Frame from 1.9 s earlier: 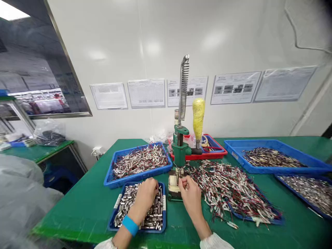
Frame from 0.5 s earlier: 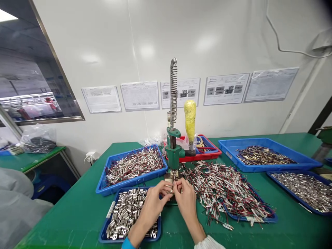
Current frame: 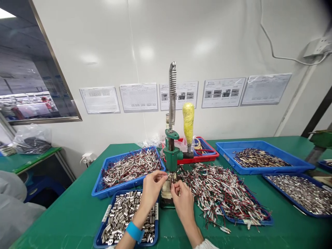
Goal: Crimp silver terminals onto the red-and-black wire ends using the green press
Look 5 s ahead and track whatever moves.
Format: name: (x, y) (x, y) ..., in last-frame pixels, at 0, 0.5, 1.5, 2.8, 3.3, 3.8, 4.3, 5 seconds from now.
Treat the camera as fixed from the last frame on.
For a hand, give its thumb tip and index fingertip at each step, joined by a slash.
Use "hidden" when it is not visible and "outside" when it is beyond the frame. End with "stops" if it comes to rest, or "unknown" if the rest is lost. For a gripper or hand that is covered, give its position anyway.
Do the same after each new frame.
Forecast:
red-and-black wire with white sleeve: (173, 183) (173, 183) (173, 183) (173, 186) (158, 186) hidden hidden hidden
silver terminal: (168, 175) (172, 176) (173, 176) (171, 180) (155, 182) hidden hidden hidden
red-and-black wire with white sleeve: hidden hidden hidden hidden hidden (205, 222) (189, 226) (173, 183)
left hand: (167, 176)/(168, 175) (174, 175)/(172, 178) (175, 175)/(173, 180) (173, 179)/(175, 181) (155, 181)/(158, 181) (142, 194)/(145, 191) (151, 208)/(154, 205) (153, 192)/(158, 191)
right hand: (173, 184)/(175, 192) (174, 185)/(175, 192) (174, 185)/(175, 191) (222, 229)/(224, 230) unknown

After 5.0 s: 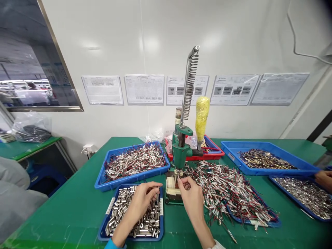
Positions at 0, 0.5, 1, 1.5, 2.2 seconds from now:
silver terminal: (160, 186) (175, 172) (178, 171) stops
left hand: (158, 188)/(163, 187) (174, 173)/(176, 172) (179, 171)/(178, 173) stops

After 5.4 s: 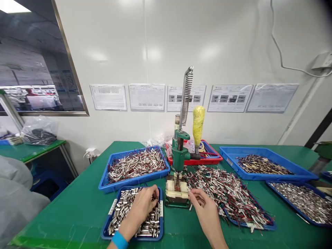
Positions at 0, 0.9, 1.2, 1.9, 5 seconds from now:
red-and-black wire with white sleeve: (189, 191) (178, 181) (177, 182) (178, 181) hidden
right hand: (189, 193)/(189, 196) (177, 183)/(178, 190) (178, 183)/(179, 191) (178, 182)/(179, 190) (209, 225)/(211, 229)

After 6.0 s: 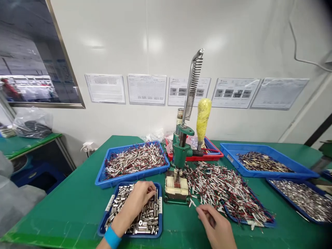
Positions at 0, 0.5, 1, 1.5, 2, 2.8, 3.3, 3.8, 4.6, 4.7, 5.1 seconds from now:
yellow-wrapped press lever: (203, 118) (203, 118) (203, 118) (203, 118) (203, 118) (221, 129) (202, 119) stops
red-and-black wire with white sleeve: (194, 204) (177, 177) (178, 176) (178, 176) (180, 178) (179, 177) (178, 188) hidden hidden hidden hidden
silver terminal: (155, 191) (171, 174) (178, 171) (178, 171) (179, 172) (179, 172) (176, 178) hidden hidden hidden hidden
red-and-black wire with white sleeve: hidden hidden hidden hidden hidden hidden (191, 204) (200, 200) stops
left hand: (154, 190)/(156, 193) (172, 174)/(170, 175) (179, 171)/(176, 172) (179, 171)/(177, 170) (179, 172)/(177, 169) (180, 172)/(178, 171) (177, 175)/(181, 180) (146, 177)/(147, 170) unknown
right hand: (197, 209)/(197, 214) (178, 176)/(180, 187) (178, 178)/(180, 186) (178, 178)/(179, 186) (192, 176)/(189, 180) (242, 150)/(220, 137) (194, 200)/(193, 204) (204, 199)/(202, 201) (199, 200)/(199, 201) stops

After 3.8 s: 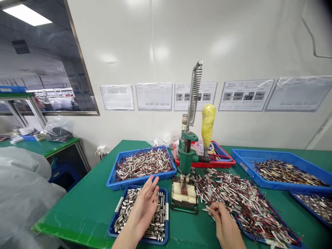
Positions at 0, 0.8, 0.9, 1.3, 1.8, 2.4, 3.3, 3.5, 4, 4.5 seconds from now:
yellow-wrapped press lever: (207, 124) (207, 124) (207, 124) (207, 124) (207, 124) (207, 124) (207, 124) (207, 124) (207, 124) (222, 135)
red-and-black wire with white sleeve: (208, 209) (205, 209) (204, 208) (205, 208) (203, 208) (184, 184) stops
silver terminal: hidden hidden hidden hidden (160, 197) (174, 177) (184, 177) stops
right hand: (212, 209)/(211, 211) (206, 209)/(208, 210) (206, 209)/(207, 210) (208, 208)/(208, 211) (204, 209)/(204, 210) (185, 184)/(186, 192) (185, 186)/(186, 193) (184, 185)/(185, 192) (224, 135)/(211, 143) (237, 161)/(219, 150)

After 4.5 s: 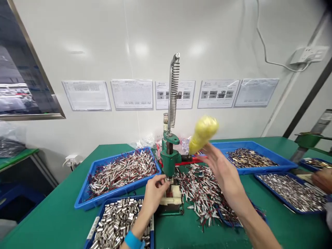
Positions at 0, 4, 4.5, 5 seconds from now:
yellow-wrapped press lever: (202, 134) (189, 121) stops
red-and-black wire with white sleeve: hidden (184, 221) (182, 228) (188, 218)
right hand: (218, 160)/(200, 151) (189, 229)/(190, 226) (186, 229)/(190, 233) (192, 222)/(193, 228)

